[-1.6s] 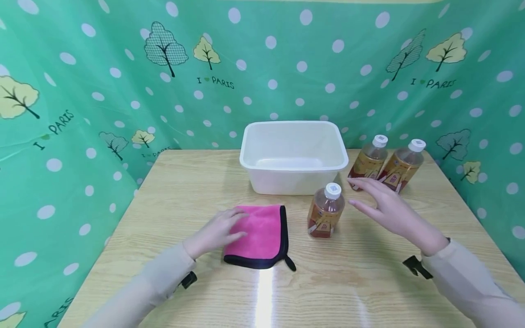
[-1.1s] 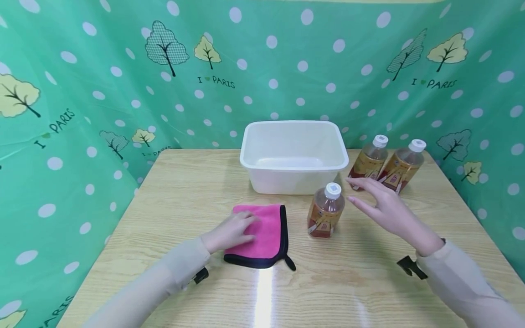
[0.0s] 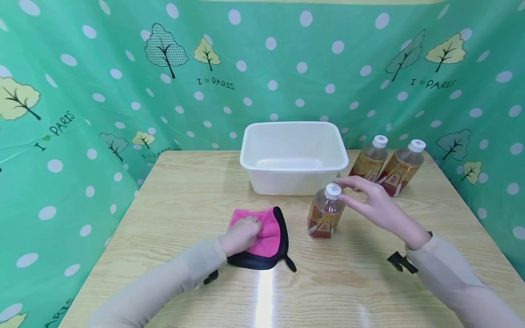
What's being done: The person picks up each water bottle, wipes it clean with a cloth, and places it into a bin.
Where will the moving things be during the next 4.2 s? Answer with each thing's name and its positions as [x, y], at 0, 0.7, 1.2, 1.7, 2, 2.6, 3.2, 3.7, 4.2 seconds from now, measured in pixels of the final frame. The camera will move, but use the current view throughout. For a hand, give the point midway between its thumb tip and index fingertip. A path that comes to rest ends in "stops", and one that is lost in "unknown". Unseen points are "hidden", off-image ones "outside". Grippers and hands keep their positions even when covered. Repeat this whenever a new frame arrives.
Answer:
pink cloth with black trim: [259, 238] [259, 237] [263, 233] [270, 228] [276, 225] [291, 222] [302, 222] [307, 220] [310, 222]
left hand: [253, 234] [252, 231] [255, 228] [259, 223] [263, 221] [277, 218] [286, 217] [294, 215] [298, 214]

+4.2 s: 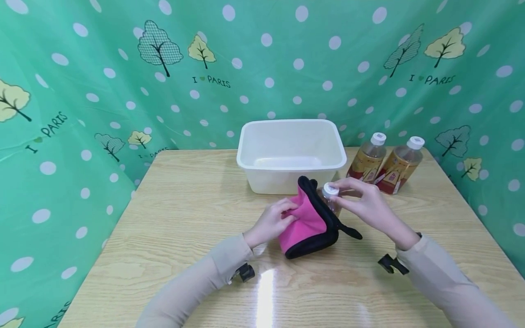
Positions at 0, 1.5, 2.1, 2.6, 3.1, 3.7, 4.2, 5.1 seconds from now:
pink cloth with black trim: [308, 221] [302, 226] [302, 225] [296, 235] [298, 232] [303, 221] [302, 224] [296, 236]
left hand: [295, 214] [294, 218] [294, 217] [292, 227] [293, 224] [295, 212] [295, 216] [293, 229]

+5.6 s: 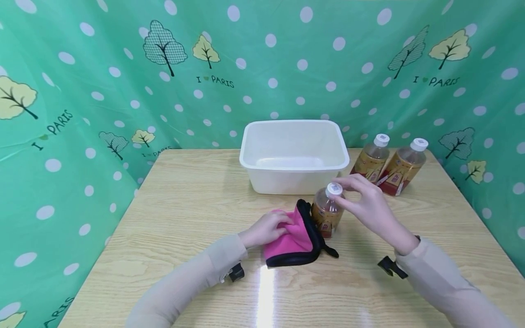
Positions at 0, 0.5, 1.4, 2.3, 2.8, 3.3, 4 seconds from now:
pink cloth with black trim: [292, 237] [287, 235] [282, 229] [291, 223] [299, 220] [302, 222] [299, 230]
left hand: [289, 229] [283, 228] [275, 222] [280, 215] [289, 212] [292, 213] [291, 220]

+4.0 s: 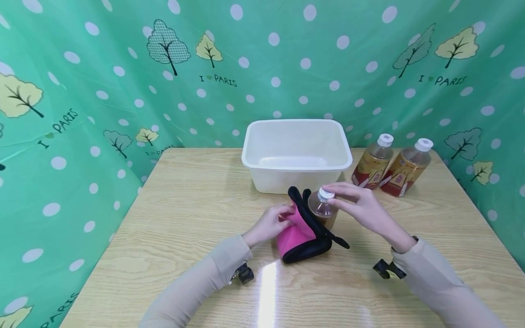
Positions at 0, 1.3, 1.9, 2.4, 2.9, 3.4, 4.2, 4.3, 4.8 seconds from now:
pink cloth with black trim: [300, 230] [302, 225] [297, 235] [298, 234] [301, 229] [299, 232] [294, 237] stops
left hand: [293, 220] [293, 216] [291, 225] [291, 224] [292, 219] [292, 222] [289, 228] [289, 227] [285, 227]

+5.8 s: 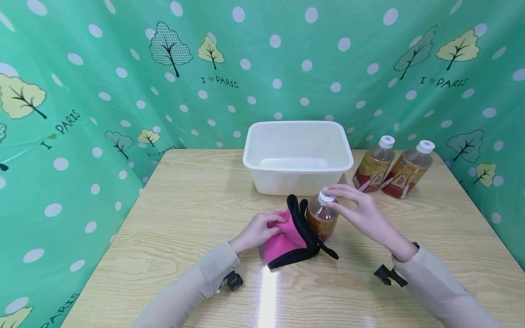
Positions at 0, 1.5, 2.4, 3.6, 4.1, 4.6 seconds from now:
pink cloth with black trim: [289, 236] [299, 224] [297, 236] [302, 229] [297, 236] [297, 235]
left hand: [281, 228] [288, 215] [292, 227] [294, 219] [292, 226] [292, 225]

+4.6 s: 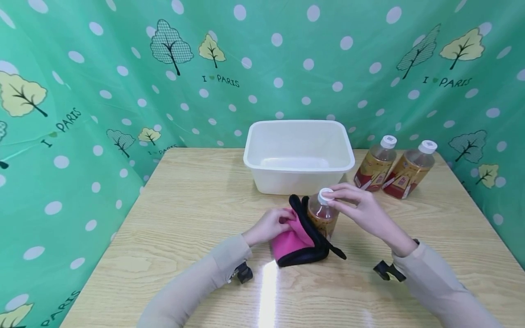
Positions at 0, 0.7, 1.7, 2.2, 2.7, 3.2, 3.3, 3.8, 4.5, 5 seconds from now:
pink cloth with black trim: [298, 235] [302, 229] [297, 237] [295, 236] [294, 236] [291, 234] [292, 233] [297, 225] [301, 220] [303, 225]
left hand: [293, 225] [293, 219] [292, 228] [289, 228] [287, 227] [284, 226] [283, 224] [286, 215] [293, 210] [293, 216]

